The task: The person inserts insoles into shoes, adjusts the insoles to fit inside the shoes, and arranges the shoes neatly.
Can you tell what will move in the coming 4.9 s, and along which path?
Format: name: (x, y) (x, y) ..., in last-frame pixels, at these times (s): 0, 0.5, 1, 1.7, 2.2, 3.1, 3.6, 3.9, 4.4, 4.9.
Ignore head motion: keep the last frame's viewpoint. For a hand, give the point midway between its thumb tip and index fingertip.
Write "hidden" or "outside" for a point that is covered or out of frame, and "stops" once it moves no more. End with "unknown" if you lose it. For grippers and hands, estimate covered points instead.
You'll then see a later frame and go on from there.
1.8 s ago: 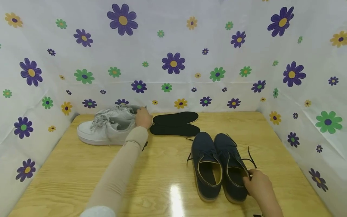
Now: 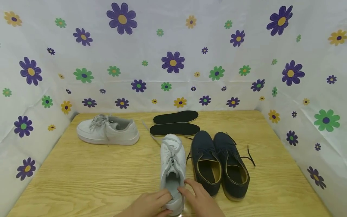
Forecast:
white sneaker: (173, 173) (174, 172) (176, 171) (178, 167) (177, 164) (177, 173) stops
black insole: (176, 117) (176, 117) (176, 117) (174, 116) (176, 115) (177, 123) (189, 128) (189, 148) (188, 145) (206, 147)
left hand: (166, 201) (156, 147) (153, 121) (157, 119) (156, 115) (186, 141) (167, 138) (167, 138) (175, 141) (168, 139)
right hand: (172, 193) (169, 192) (171, 191) (173, 189) (173, 184) (188, 138) (198, 141) (197, 148) (185, 143) (196, 144)

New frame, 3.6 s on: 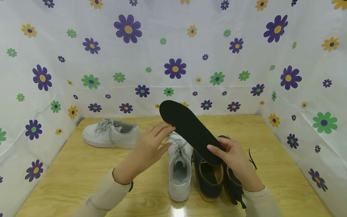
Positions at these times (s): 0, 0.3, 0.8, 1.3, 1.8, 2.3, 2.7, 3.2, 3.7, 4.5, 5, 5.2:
white sneaker: (179, 167) (179, 167) (179, 167) (179, 167) (180, 164) (180, 163) (176, 164) stops
black insole: (191, 130) (192, 149) (190, 147) (208, 148) (210, 189) (192, 182) (182, 173) (176, 172) (176, 172) (183, 176) (182, 177) (176, 172)
left hand: (170, 139) (170, 140) (177, 143) (171, 140) (176, 152) (176, 155) (174, 154) (174, 154) (173, 153) (174, 154) (176, 152) (177, 152)
right hand: (199, 142) (199, 149) (188, 144) (198, 145) (201, 182) (183, 171) (178, 167) (173, 166) (170, 165) (176, 168) (171, 165) (171, 162)

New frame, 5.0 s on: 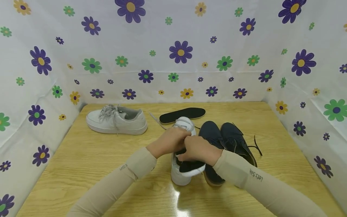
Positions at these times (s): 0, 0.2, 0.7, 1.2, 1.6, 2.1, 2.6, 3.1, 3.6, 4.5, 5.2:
black insole: (189, 165) (183, 160) (181, 166) (180, 161) (181, 159) (181, 159) (180, 173) (187, 170) (182, 165) (182, 155) (181, 153)
right hand: (178, 153) (177, 150) (175, 151) (165, 170) (171, 163) (172, 167) (168, 165) (175, 162) (176, 155) (176, 159) (178, 154)

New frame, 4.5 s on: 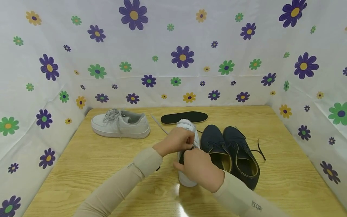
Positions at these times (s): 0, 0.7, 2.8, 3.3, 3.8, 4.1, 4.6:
white sneaker: (120, 125) (120, 125) (120, 125) (120, 125) (120, 125) (123, 126) (143, 141)
black insole: (183, 158) (182, 156) hidden (190, 157) stops
left hand: (185, 142) (185, 143) (176, 143) (177, 147) (140, 114) (142, 119) (153, 148)

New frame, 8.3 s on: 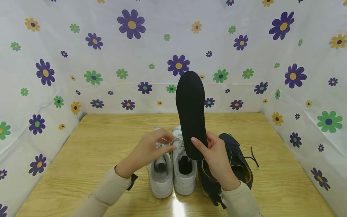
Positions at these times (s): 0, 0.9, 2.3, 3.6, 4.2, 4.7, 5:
black insole: (191, 115) (187, 145) (164, 175) (159, 169) (156, 165) (155, 165) (156, 168)
left hand: (170, 142) (171, 139) (153, 151) stops
right hand: (186, 134) (177, 142) (160, 165) (156, 187) (154, 178) (152, 171) (153, 175)

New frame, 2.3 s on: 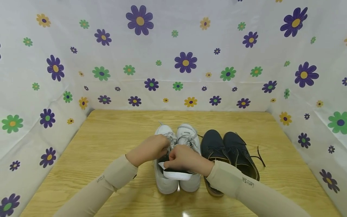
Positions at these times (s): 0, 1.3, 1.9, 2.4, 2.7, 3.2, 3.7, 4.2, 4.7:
black insole: (172, 171) (167, 166) (164, 162) (162, 161) (163, 165) (162, 164) (163, 164) (157, 164) (157, 165)
right hand: (166, 161) (163, 182) (160, 174) (158, 167) (160, 171) (164, 167) (167, 171) (161, 162) (158, 162)

